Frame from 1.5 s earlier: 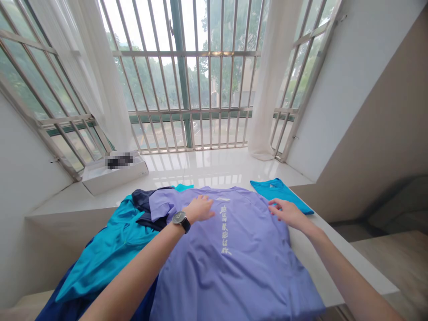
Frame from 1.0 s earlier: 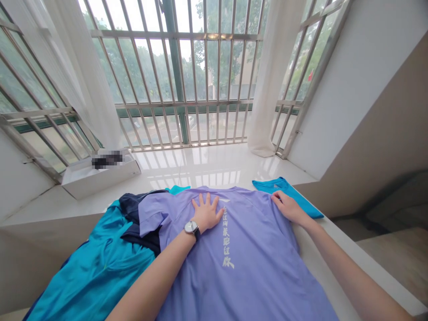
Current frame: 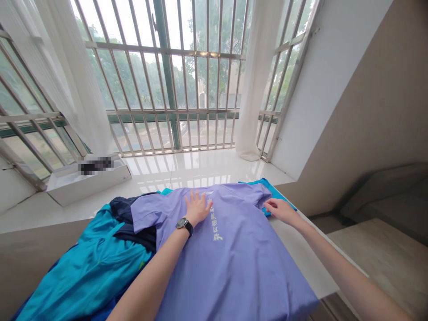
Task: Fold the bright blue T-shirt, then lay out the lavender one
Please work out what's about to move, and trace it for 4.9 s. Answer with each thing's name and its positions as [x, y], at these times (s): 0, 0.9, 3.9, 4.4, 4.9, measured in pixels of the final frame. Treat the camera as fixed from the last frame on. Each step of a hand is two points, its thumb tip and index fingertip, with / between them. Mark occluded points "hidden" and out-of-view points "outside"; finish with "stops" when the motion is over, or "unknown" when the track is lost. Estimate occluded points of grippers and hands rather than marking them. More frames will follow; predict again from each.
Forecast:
lavender T-shirt: [224, 250] [216, 254] [228, 251] [225, 254] [229, 250]
left hand: [212, 202]/[205, 194] [220, 230]/[214, 214] [220, 236]/[215, 216] stops
right hand: [264, 203]/[265, 209] [258, 218]/[261, 221] [272, 198]/[274, 200] unknown

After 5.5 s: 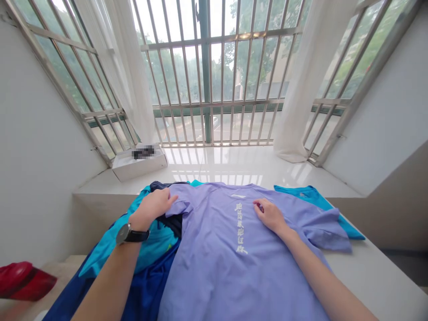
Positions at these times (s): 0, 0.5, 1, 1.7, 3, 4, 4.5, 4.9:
left hand: [179, 196]/[171, 202] [179, 204]/[167, 211] [175, 204]/[169, 209] [173, 202]/[166, 198] [174, 209]/[158, 215] [173, 198]/[161, 204] [170, 183]/[168, 186] [232, 199]/[227, 194]

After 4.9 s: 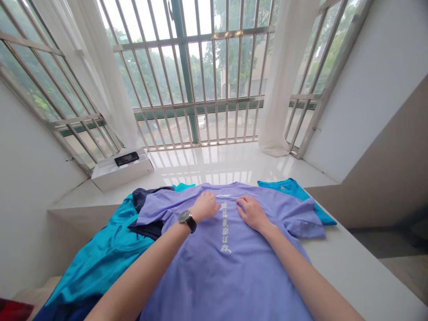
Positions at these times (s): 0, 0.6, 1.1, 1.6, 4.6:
lavender T-shirt: [226, 250] [226, 245] [227, 245] [228, 256] [230, 308]
left hand: [216, 201]/[211, 195] [218, 196]/[213, 188] [222, 202]/[216, 190] [220, 200]/[213, 191] [126, 276]/[144, 266]
right hand: [238, 207]/[235, 203] [234, 210]/[238, 196] [233, 211]/[239, 196] [237, 210]/[240, 196] [390, 320]/[385, 306]

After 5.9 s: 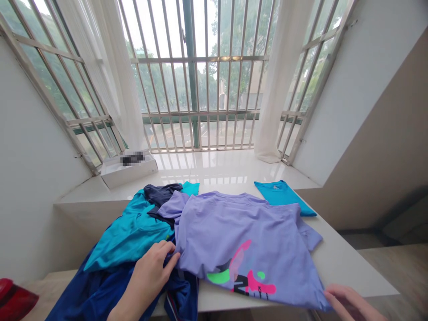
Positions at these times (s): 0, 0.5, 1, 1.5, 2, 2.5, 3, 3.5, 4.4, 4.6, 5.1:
lavender T-shirt: [241, 245] [240, 245] [242, 246] [242, 246] [240, 247] [240, 247] [244, 250] [231, 271] [235, 248] [235, 243] [236, 234]
left hand: [177, 251]/[175, 256] [174, 251]/[177, 247] [175, 256]/[182, 249] [173, 269]/[188, 243] [187, 246]/[190, 228] [195, 206]/[193, 199] [192, 206]/[194, 203] [169, 316]/[176, 306] [207, 200]/[203, 197] [207, 197]/[205, 197] [203, 185]/[202, 182]

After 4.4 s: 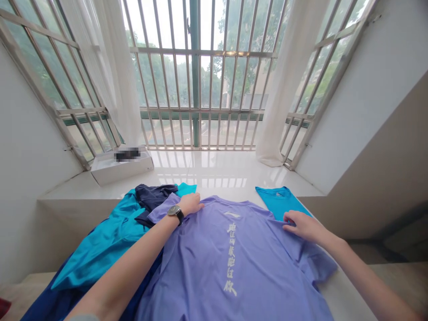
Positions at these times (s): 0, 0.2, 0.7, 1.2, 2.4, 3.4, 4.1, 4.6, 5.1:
lavender T-shirt: [232, 263] [232, 258] [234, 246] [238, 256] [225, 244] [229, 238] [229, 239] [232, 234] [231, 233]
left hand: [204, 205]/[199, 202] [204, 202]/[201, 202] [201, 188]/[199, 185] [238, 219]/[232, 205] [161, 213]/[157, 208] [158, 191]/[158, 189] [170, 188]/[167, 181] [187, 193]/[182, 195] [175, 183]/[172, 189]
right hand: [283, 225]/[286, 225] [284, 212]/[289, 217] [291, 186]/[292, 185] [302, 243]/[303, 241] [194, 184]/[192, 186] [207, 191]/[206, 193] [210, 194]/[209, 191] [214, 197]/[215, 189] [212, 193]/[213, 185]

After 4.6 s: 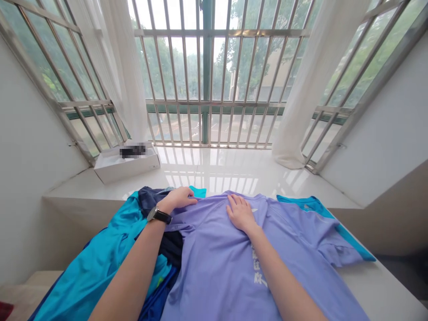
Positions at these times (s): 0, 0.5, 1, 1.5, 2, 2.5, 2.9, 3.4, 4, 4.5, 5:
lavender T-shirt: [253, 259] [253, 259] [252, 257] [252, 257] [251, 266] [253, 290] [253, 284] [255, 309] outside outside [252, 286]
left hand: [197, 201]/[191, 203] [183, 188]/[180, 194] [181, 203]/[177, 199] [174, 195]/[173, 194] [159, 201]/[151, 209] [153, 212]/[152, 219] outside outside outside [310, 296]/[295, 264] [285, 238]/[272, 216]
right hand: [228, 206]/[228, 196] [225, 201]/[226, 191] [226, 206]/[230, 195] [226, 205]/[231, 194] [230, 198]/[233, 190] [245, 229]/[247, 213] [245, 227]/[247, 212] [246, 226]/[247, 214] [274, 235]/[265, 221] outside [354, 256]/[363, 269]

